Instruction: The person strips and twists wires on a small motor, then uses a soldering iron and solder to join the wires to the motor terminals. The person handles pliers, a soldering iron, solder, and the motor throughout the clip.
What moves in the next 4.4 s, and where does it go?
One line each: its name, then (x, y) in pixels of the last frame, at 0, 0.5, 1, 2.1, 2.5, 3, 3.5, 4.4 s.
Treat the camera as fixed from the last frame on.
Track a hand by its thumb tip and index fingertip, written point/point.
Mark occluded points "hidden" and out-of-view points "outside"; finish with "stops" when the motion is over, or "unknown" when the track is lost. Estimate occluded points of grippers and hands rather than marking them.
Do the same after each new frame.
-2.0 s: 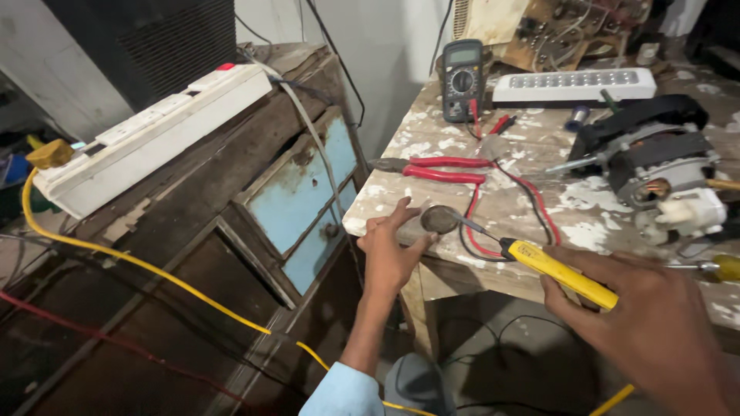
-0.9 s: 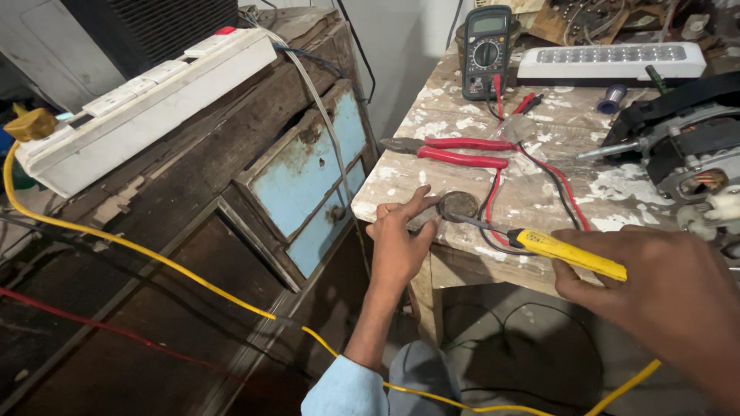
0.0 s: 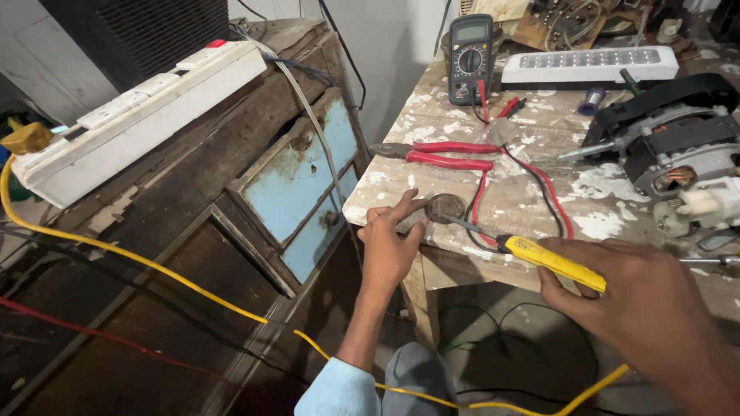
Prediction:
yellow soldering iron: (530, 251) (614, 258) outside outside outside outside outside outside
left hand: (426, 227)/(421, 195) (424, 217)/(408, 185) (701, 231)/(696, 205) outside outside outside outside outside
right hand: (546, 284)/(546, 249) (632, 307)/(665, 272) outside outside outside outside outside outside

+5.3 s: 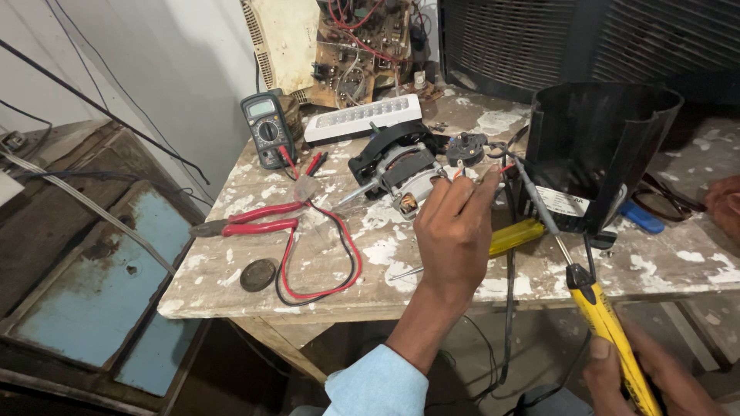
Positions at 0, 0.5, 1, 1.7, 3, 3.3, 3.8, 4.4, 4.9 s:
yellow soldering iron: (591, 300) (589, 305) (589, 305) (603, 303) (568, 272) (565, 268) (557, 246) (553, 238) (551, 241)
dark rotary switch with wires: (466, 148) (466, 148) (466, 148) (466, 148) (454, 143) stops
left hand: (483, 192)/(495, 167) (482, 189)/(494, 165) (482, 193)/(494, 169) (485, 190)/(492, 174) (468, 166)/(459, 154) (463, 169)/(456, 154) (467, 172)/(455, 160) (467, 159)/(453, 160) (468, 156)/(450, 133)
right hand: (609, 347)/(636, 330) (596, 345)/(626, 327) (599, 350)/(624, 332) (609, 347)/(642, 326) (590, 333)/(614, 299) (579, 319)/(602, 285) (562, 278)/(585, 244) (555, 268)/(576, 241) (558, 272)/(580, 243)

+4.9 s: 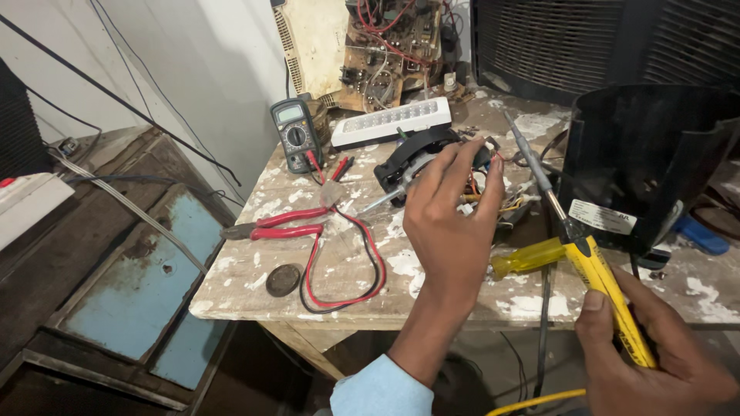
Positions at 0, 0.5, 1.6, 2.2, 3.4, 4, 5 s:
yellow soldering iron: (585, 257) (600, 260) (596, 268) (608, 260) (231, 255) (263, 245) (238, 267)
dark rotary switch with wires: (481, 155) (485, 163) (485, 175) (490, 176) hidden hidden hidden
left hand: (495, 165)/(476, 141) (501, 168)/(483, 147) (505, 177)/(490, 159) (508, 178)/(496, 164) (247, 260)/(253, 277) (275, 254)/(272, 261) (305, 245)/(288, 242)
right hand: (592, 289)/(617, 260) (602, 299)/(630, 268) (599, 306)/(630, 277) (612, 297)/(641, 267) (291, 311)/(290, 283) (315, 279)/(312, 263) (340, 269)/(339, 249)

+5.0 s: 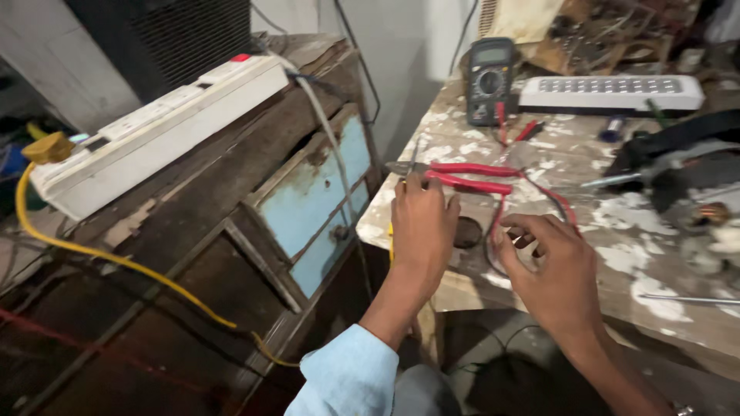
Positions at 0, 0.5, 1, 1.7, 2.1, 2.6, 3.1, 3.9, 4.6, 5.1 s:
left hand: (455, 201)/(437, 193) (736, 207)/(716, 160) outside outside outside outside outside outside outside outside
right hand: (500, 237)/(505, 217) outside outside outside outside outside outside outside outside outside

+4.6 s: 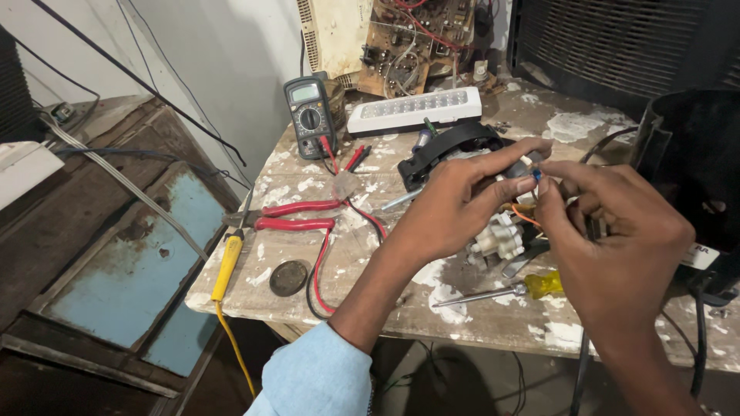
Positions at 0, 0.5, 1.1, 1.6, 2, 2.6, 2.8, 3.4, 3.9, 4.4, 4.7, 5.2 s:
left hand: (531, 186)/(544, 139) (532, 187)/(541, 140) (536, 184)/(542, 130) (530, 183)/(545, 151) (528, 181)/(539, 156) (527, 184)/(540, 160) (517, 177)/(537, 158) (525, 192)/(519, 145) (518, 189)/(510, 152) (520, 189)/(520, 154) (521, 191)/(522, 152) (528, 192)/(527, 155)
right hand: (545, 185)/(551, 159) (545, 188)/(551, 164) (553, 176)/(561, 158) (556, 187)/(561, 176) (549, 184)/(553, 177) (547, 186)/(555, 179) (546, 180)/(552, 174) (552, 185)/(558, 178) (537, 180)/(548, 177) (540, 179)/(550, 178) (545, 177)/(554, 179) (549, 177)/(558, 180)

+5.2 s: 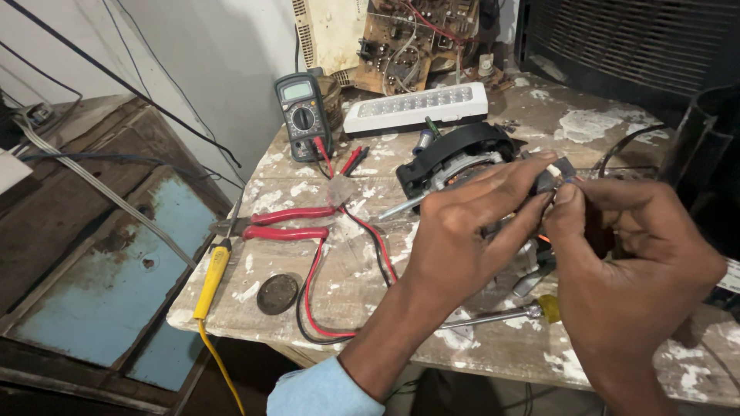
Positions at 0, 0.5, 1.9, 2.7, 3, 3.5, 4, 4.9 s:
dark rotary switch with wires: (552, 176) (553, 176) (556, 177) (560, 180) (551, 180) (548, 192) (538, 189) (532, 198)
left hand: (543, 202)/(542, 159) (545, 204)/(546, 157) (547, 205)/(551, 155) (540, 217)/(549, 159) (536, 212)/(543, 158) (535, 220)/(541, 169) (529, 213)/(537, 171) (531, 223)/(536, 183)
right hand: (568, 185)/(579, 188) (565, 190)/(577, 193) (569, 202)/(591, 191) (582, 191)/(588, 179) (562, 187)/(576, 178) (564, 178)/(572, 170) (572, 181)/(558, 175) (542, 214)/(556, 180)

